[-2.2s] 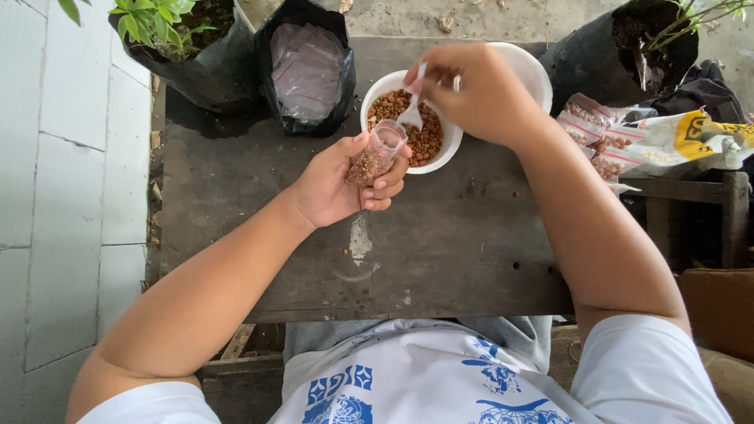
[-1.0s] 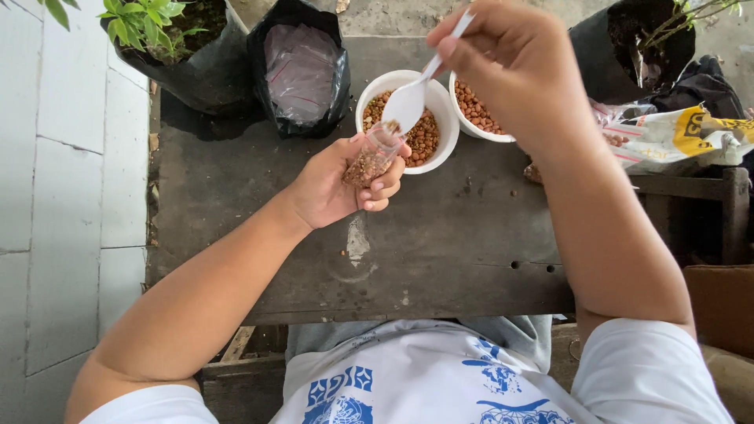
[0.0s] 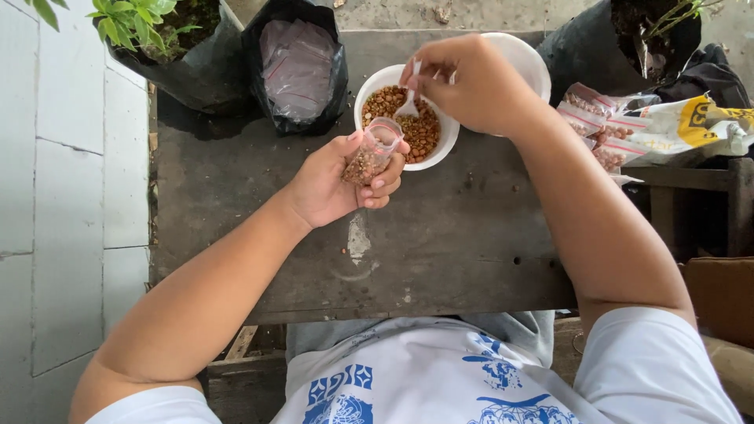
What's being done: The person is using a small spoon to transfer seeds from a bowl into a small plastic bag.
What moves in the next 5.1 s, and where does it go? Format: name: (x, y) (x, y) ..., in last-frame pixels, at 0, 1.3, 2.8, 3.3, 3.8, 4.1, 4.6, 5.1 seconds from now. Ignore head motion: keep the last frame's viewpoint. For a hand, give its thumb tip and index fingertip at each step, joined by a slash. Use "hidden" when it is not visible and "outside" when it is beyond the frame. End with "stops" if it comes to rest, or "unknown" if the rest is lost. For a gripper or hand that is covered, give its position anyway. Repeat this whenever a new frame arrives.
white plastic spoon: (411, 94) (402, 90) (410, 72) (428, 71) (423, 58) (397, 99) (440, 73) (429, 124)
right hand: (415, 77)/(408, 87) (413, 55)/(409, 62) (431, 49)/(409, 54) (435, 41)/(426, 43) (441, 16)/(432, 12) (409, 67)/(400, 68) (462, 53)/(453, 55) (444, 126)/(437, 127)

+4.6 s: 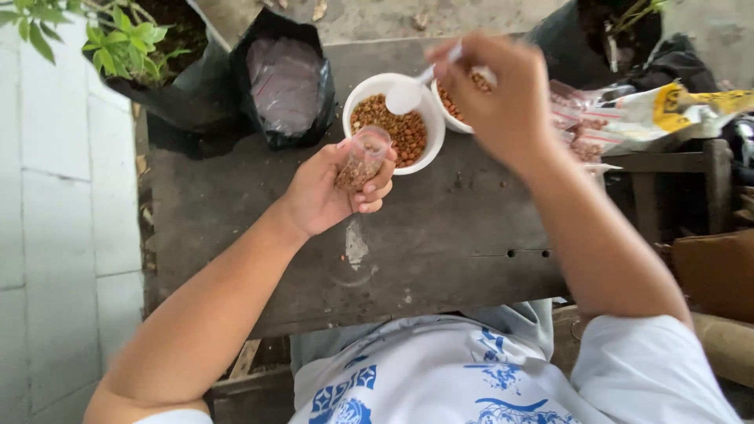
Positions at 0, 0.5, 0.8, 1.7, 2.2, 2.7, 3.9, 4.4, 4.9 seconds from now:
white plastic spoon: (422, 80) (415, 129) (433, 114) (422, 154) (419, 152) (440, 116) (443, 121) (423, 139) (455, 100)
small clear zip bag of seeds: (363, 160) (371, 165) (374, 167) (373, 177) (373, 177) (375, 170) stops
left hand: (350, 142)/(389, 158) (355, 144)/(397, 164) (364, 149)/(402, 172) (366, 152)/(416, 166) (362, 147)/(407, 176) (364, 147)/(407, 158) (365, 148)/(410, 164) (362, 146)/(415, 165) (368, 152)/(407, 167)
right hand: (440, 60)/(433, 63) (429, 130)/(423, 131) (447, 110)/(445, 109) (450, 143)/(441, 144) (440, 145)/(427, 138) (453, 120)/(447, 116) (474, 109)/(464, 106) (451, 131)/(440, 128) (475, 99)/(469, 93)

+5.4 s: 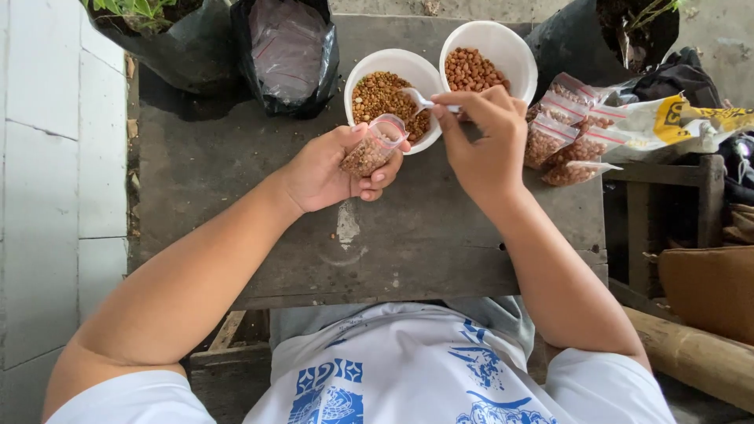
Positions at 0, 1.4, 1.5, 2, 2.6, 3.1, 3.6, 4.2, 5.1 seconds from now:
white plastic spoon: (430, 104) (427, 120) (425, 122) (455, 91) (435, 98) (448, 90) (432, 114) (421, 120) (449, 94)
left hand: (362, 123)/(402, 136) (361, 120)/(404, 151) (361, 119)/(404, 151) (368, 128)/(406, 152) (369, 129)/(407, 152) (369, 127)/(407, 153) (362, 120)/(399, 148) (360, 115)/(397, 155) (370, 128)/(405, 154)
right hand: (439, 107)/(437, 106) (455, 111)/(444, 107) (449, 115)/(437, 108) (480, 85)/(475, 83) (447, 97)/(444, 91) (468, 85)/(463, 84) (461, 101)/(452, 99) (447, 111)/(435, 99) (470, 93)/(461, 88)

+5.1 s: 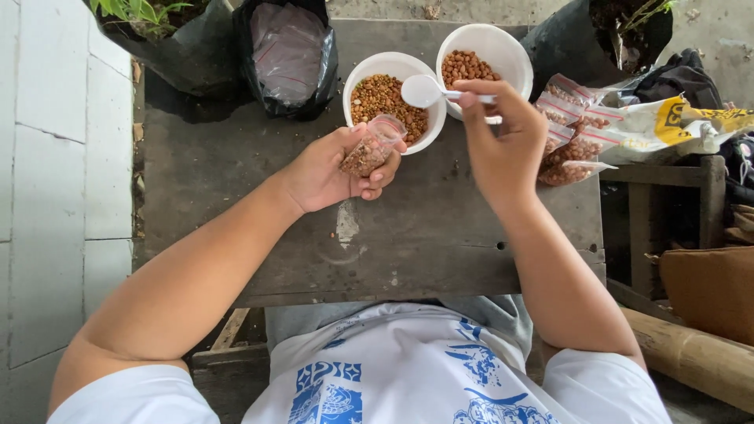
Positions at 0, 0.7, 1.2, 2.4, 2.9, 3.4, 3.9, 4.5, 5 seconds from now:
white plastic spoon: (444, 94) (432, 98) (440, 100) (418, 127) (446, 94) (420, 114) (441, 99) (422, 118) (449, 88)
left hand: (367, 127)/(402, 153) (359, 117)/(390, 157) (358, 117)/(399, 152) (359, 117)/(404, 151) (359, 118)/(405, 139) (360, 117)/(398, 143) (366, 120)/(404, 151) (359, 117)/(413, 147) (358, 113)/(404, 149)
right hand: (464, 93)/(456, 89) (448, 95)/(439, 94) (462, 88)/(452, 86) (437, 123)/(420, 114) (474, 98)/(463, 80) (429, 121)/(421, 112) (459, 95)/(451, 91) (439, 109)/(427, 104) (465, 93)/(455, 83)

